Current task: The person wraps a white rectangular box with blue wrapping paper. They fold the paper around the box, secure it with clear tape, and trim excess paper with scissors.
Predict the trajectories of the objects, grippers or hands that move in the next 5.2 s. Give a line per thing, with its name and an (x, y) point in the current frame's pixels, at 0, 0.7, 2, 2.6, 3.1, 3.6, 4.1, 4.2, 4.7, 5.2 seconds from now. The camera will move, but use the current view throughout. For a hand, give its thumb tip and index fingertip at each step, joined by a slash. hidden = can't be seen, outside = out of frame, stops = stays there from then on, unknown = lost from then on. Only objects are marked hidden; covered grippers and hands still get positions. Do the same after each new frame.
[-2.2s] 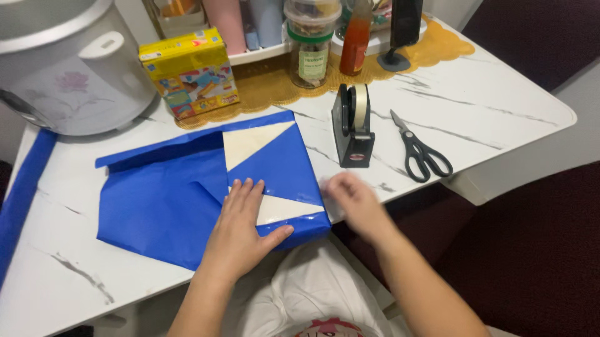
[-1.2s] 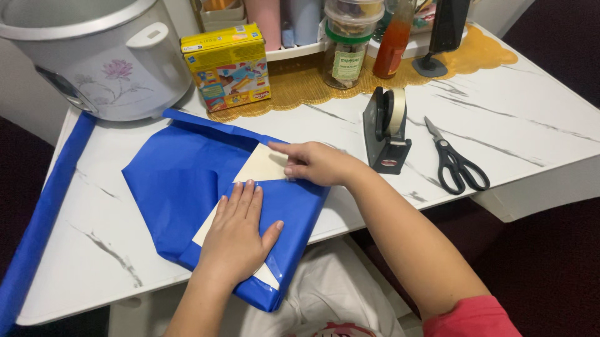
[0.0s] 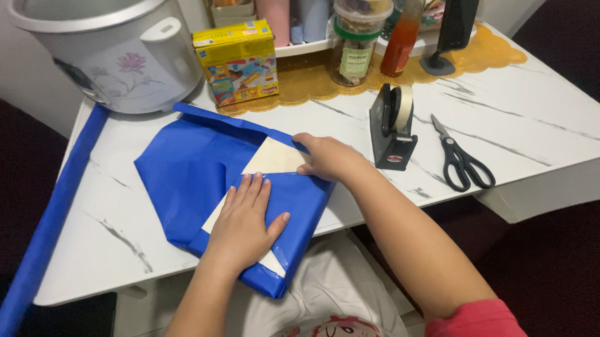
white box partly wrapped in blue paper: (269, 208) (286, 184) (290, 160) (287, 157) (269, 158) (269, 160) (268, 161) (268, 161) (283, 164) (289, 160)
left hand: (285, 217)/(264, 183) (265, 268)/(253, 229) (268, 229)/(255, 226) (265, 272)/(276, 225) (299, 264)/(308, 228) (307, 246)/(299, 244) (303, 257)/(276, 268) (300, 266)/(276, 278) (243, 268)/(224, 266) (263, 238)/(248, 223)
right hand: (300, 173)/(297, 139) (354, 215)/(361, 178) (323, 215)/(315, 201) (326, 208)/(315, 187) (320, 208)/(314, 177) (312, 204)/(298, 189) (311, 202)/(298, 188) (310, 202)/(299, 188) (313, 235)/(307, 194) (388, 187)/(402, 160)

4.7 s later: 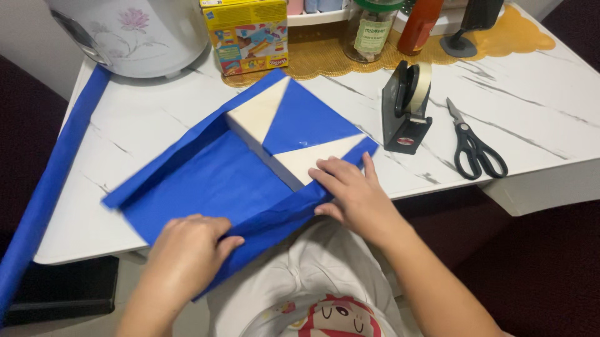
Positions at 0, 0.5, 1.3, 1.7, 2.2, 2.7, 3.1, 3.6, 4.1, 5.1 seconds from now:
white box partly wrapped in blue paper: (291, 137) (298, 133) (293, 134) (294, 130) (296, 128) (295, 129) (296, 123) (294, 130) (289, 131) (263, 127)
black-handled scissors: (468, 139) (468, 139) (486, 149) (397, 257) (329, 275) (320, 271) (338, 265) (320, 271) (378, 229) (377, 142)
left hand: (243, 242)/(224, 238) (266, 213)/(251, 196) (264, 231)/(247, 204) (185, 295)/(168, 218) (195, 268)/(196, 254) (192, 249)/(191, 230) (196, 265)/(189, 242) (201, 264)/(189, 239) (253, 217)/(244, 202) (186, 223)/(174, 190)
right hand: (318, 213)/(314, 171) (401, 169)/(420, 142) (484, 170)/(510, 147) (393, 284)/(394, 248) (342, 314)/(319, 270) (329, 300)/(309, 276) (349, 290)/(329, 267) (329, 302)/(306, 268) (395, 276)/(383, 200) (373, 152)/(366, 146)

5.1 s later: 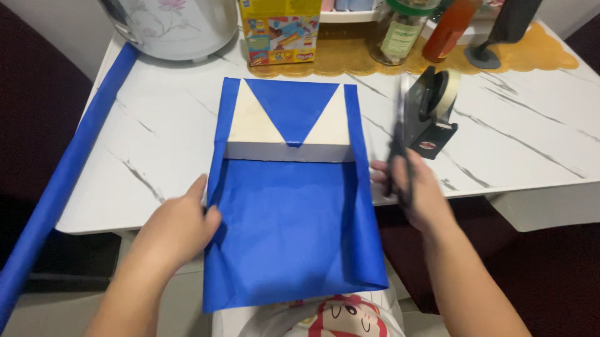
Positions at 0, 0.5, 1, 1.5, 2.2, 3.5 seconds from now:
white box partly wrapped in blue paper: (291, 124) (296, 127) (291, 132) (284, 140) (223, 132) (174, 118)
black-handled scissors: (399, 148) (426, 203) (392, 146) (362, 113) (353, 233) (340, 227)
left hand: (210, 210)/(199, 178) (227, 220)/(212, 203) (225, 100)/(212, 99) (220, 109)/(223, 112) (173, 194)/(146, 181) (184, 203)/(162, 165)
right hand: (397, 157)/(388, 151) (425, 229)/(417, 206) (383, 160)/(393, 144) (355, 129)/(362, 115) (352, 264)/(348, 227) (350, 238)/(328, 241)

